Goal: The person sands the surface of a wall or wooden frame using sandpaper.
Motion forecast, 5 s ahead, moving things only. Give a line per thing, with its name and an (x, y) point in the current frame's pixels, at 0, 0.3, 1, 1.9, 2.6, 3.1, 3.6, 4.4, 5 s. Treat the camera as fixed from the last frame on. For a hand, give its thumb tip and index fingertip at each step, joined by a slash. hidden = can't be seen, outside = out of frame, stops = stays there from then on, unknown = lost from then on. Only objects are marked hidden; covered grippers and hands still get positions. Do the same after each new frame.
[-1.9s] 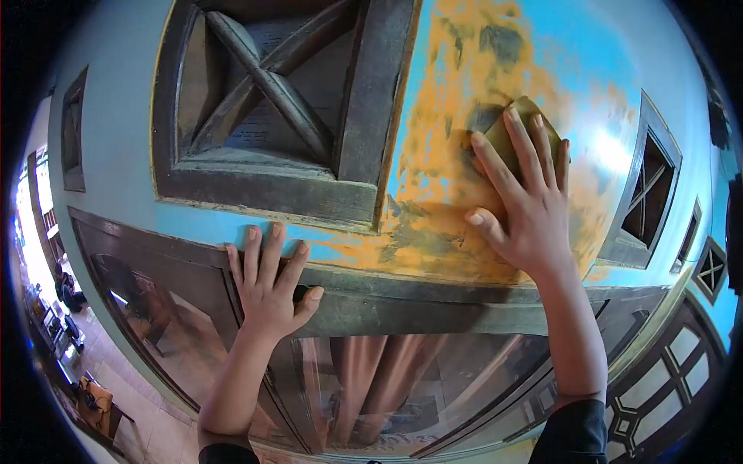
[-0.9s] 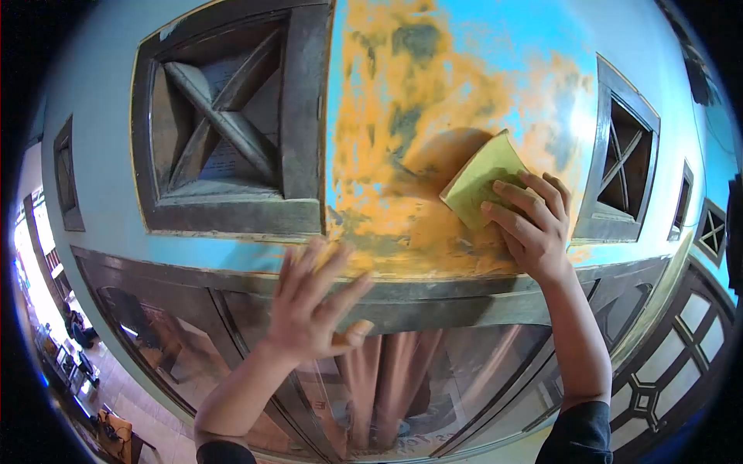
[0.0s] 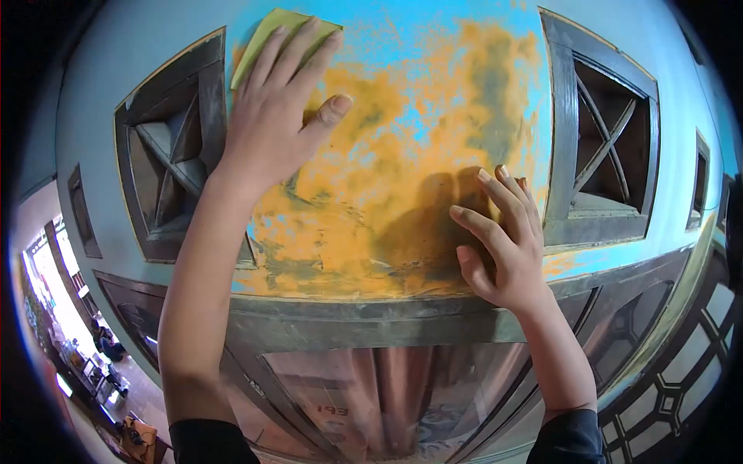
yellow-green folded sandpaper: (282, 46) (299, 43) (370, 72) (348, 50) (401, 169) (353, 29) outside (395, 145) (266, 106)
left hand: (351, 103)/(336, 39) (356, 98)/(341, 28) (426, 171)/(414, 74) (410, 126)/(393, 44) (417, 268)/(436, 185) (370, 80)/(378, 17) (331, 25)/outside (404, 235)/(440, 167) (323, 161)/(317, 96)
right hand: (468, 244)/(459, 211) (470, 246)/(462, 211) (468, 242)/(462, 198) (475, 255)/(472, 215) (487, 246)/(481, 210) (499, 182)/(493, 143) (496, 146)/(499, 98) (514, 143)/(498, 97) (510, 180)/(496, 136)

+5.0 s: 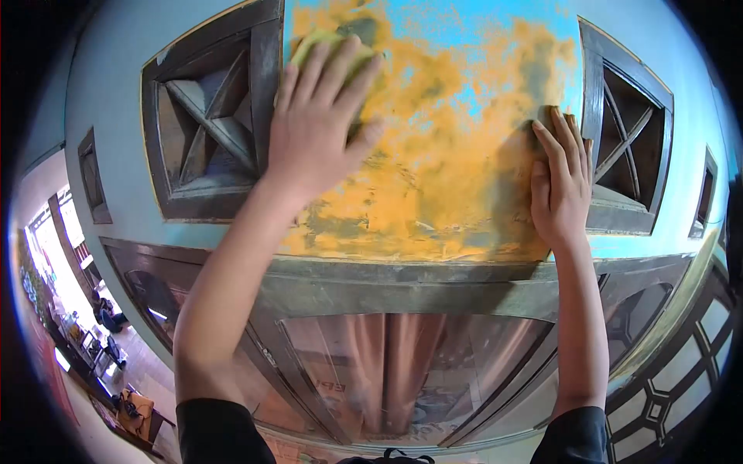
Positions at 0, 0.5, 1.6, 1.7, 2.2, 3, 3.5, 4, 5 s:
yellow-green folded sandpaper: (332, 65) (402, 183) (370, 244) (325, 191) (333, 238) (241, 233) (219, 242) (193, 234) (234, 247)
left hand: (383, 124)/(384, 63) (427, 250)/(438, 192) (405, 287)/(398, 230) (390, 251)/(365, 190) (385, 281)/(356, 228) (299, 267)/(255, 225) (268, 270)/(229, 231) (239, 252)/(202, 224) (289, 269)/(245, 234)
right hand: (546, 161)/(537, 122) (495, 223)/(499, 181) (482, 267)/(494, 233) (480, 268)/(495, 233) (472, 278)/(492, 241) (458, 274)/(487, 238) (431, 268)/(468, 231) (429, 266)/(468, 230) (438, 277)/(462, 240)

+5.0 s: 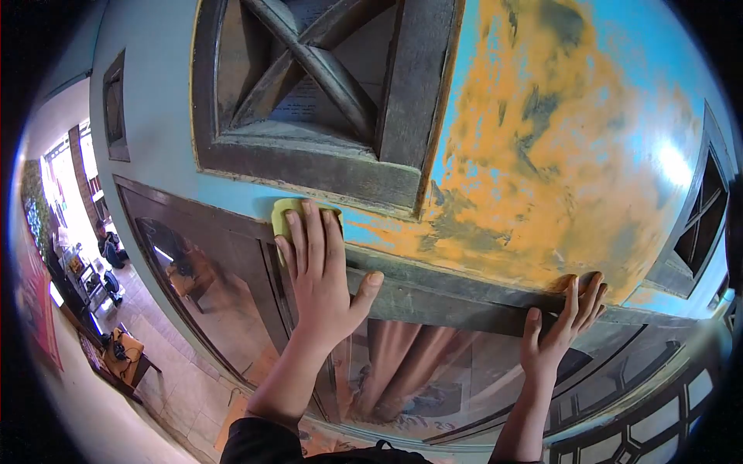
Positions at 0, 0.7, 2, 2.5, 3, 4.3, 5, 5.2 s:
yellow-green folded sandpaper: (305, 227) (410, 247) (532, 239) (560, 200) (585, 174) (519, 171) (492, 179) (493, 196)
left hand: (380, 270)/(324, 212) (465, 311)/(447, 249) (478, 338)/(508, 258) (388, 279)/(369, 227) (360, 258)/(340, 209) unknown
right hand: (540, 306)/(575, 275) (555, 317)/(574, 288) (495, 308)/(491, 261) (507, 260)/(518, 200) (519, 221)/(550, 156) (436, 246)/(451, 177) (423, 255)/(431, 185) (434, 264)/(443, 197)

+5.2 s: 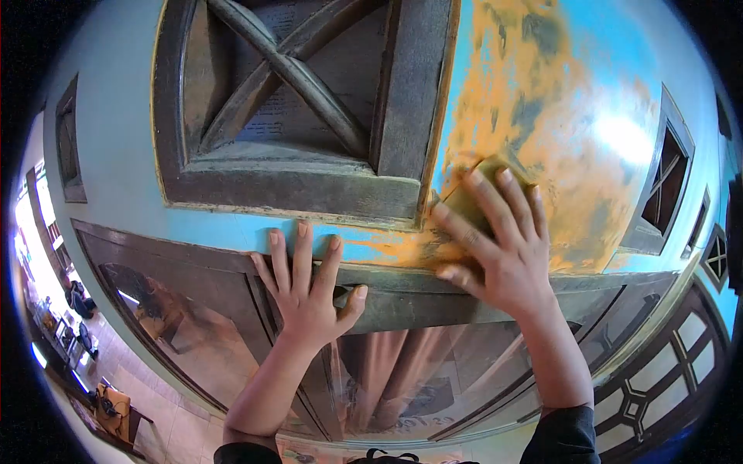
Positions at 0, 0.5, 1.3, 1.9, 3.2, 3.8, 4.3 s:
yellow-green folded sandpaper: (488, 197) (473, 228) (456, 248) (453, 251) (436, 237) (409, 234) (481, 268)
right hand: (438, 269)/(441, 204) (408, 288)/(422, 230) (403, 307)/(404, 259) (404, 309)/(398, 265) (395, 301)/(384, 251) (378, 300)/(357, 254) (429, 311)/(439, 271)

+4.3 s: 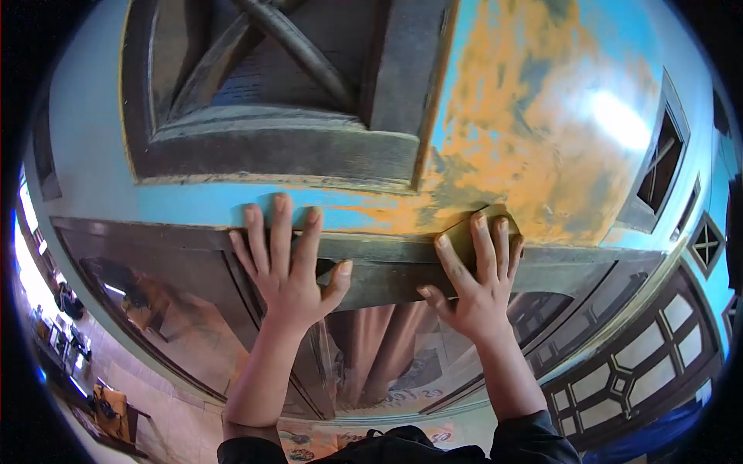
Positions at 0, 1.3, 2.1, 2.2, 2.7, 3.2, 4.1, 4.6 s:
yellow-green folded sandpaper: (479, 237) (593, 207) (586, 197) (583, 198) (594, 183) (611, 129) (586, 103) (561, 126)
left hand: (345, 258)/(307, 206) (505, 190)/(510, 116) unknown
right hand: (424, 284)/(435, 240) (552, 243)/(571, 197) (529, 241)/(558, 188) (526, 243)/(555, 190) (549, 237)/(565, 178) (556, 167)/(573, 114) (537, 154)/(545, 95) (501, 193)/(502, 130)

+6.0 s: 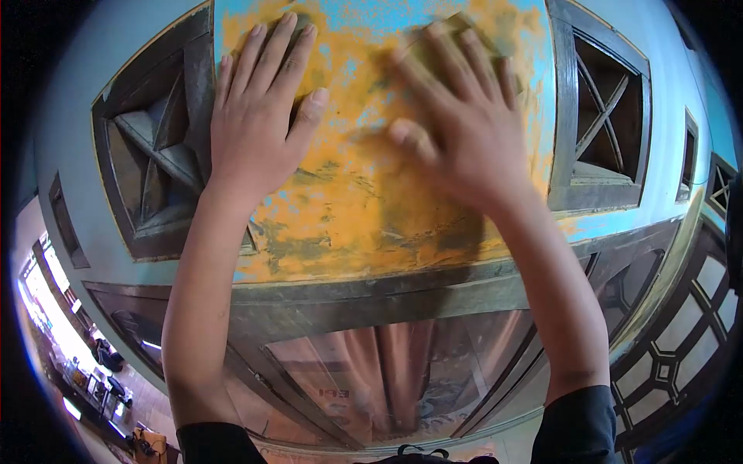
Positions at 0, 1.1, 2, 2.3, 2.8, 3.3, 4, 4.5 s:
yellow-green folded sandpaper: (455, 60) (444, 127) outside (347, 51) (354, 48) (324, 36) hidden hidden
left hand: (317, 92)/(313, 30) (324, 179)/(289, 103) (406, 43)/outside (409, 147)/(404, 51) (402, 127)/(400, 35) (371, 117)/(366, 35) outside outside
right hand: (392, 131)/(393, 61) (487, 171)/(469, 155) (492, 125)/(465, 81) (485, 125)/(466, 71) (474, 124)/(463, 74) (474, 127)/(467, 72) (461, 8)/outside outside

